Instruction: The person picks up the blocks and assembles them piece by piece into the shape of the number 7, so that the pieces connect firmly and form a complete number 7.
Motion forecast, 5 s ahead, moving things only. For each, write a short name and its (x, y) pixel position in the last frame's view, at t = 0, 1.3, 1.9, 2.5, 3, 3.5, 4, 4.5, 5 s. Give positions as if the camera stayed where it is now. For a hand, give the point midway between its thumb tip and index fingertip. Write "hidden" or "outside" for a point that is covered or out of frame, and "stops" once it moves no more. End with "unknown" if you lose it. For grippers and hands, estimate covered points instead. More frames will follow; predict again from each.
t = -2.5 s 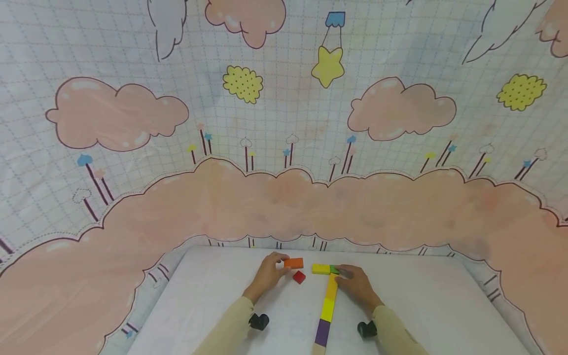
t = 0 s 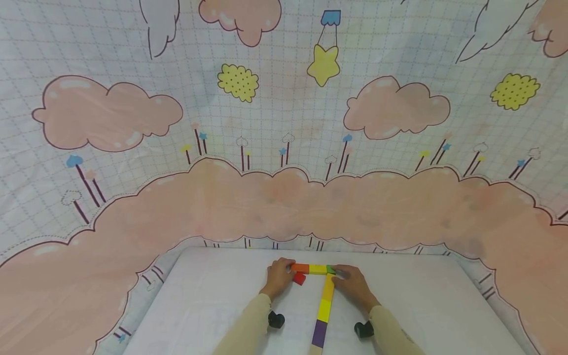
small red cube block: (299, 279) (299, 279) (301, 279) (302, 280) (303, 281) (302, 281) (297, 280) (290, 274) (281, 268)
left hand: (290, 267) (292, 267) (292, 275) (295, 279) (295, 281) (294, 281) (290, 280) (282, 275) (273, 270)

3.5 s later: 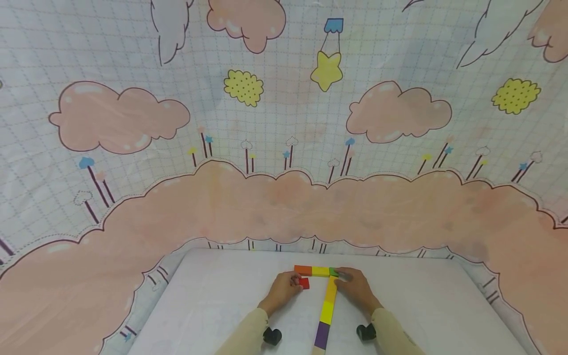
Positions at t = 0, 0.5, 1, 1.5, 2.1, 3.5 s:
small red cube block: (304, 283) (300, 282) (293, 276) (284, 270) (285, 269) (290, 270)
left hand: (296, 283) (293, 282) (285, 277) (276, 271) (276, 269) (281, 268)

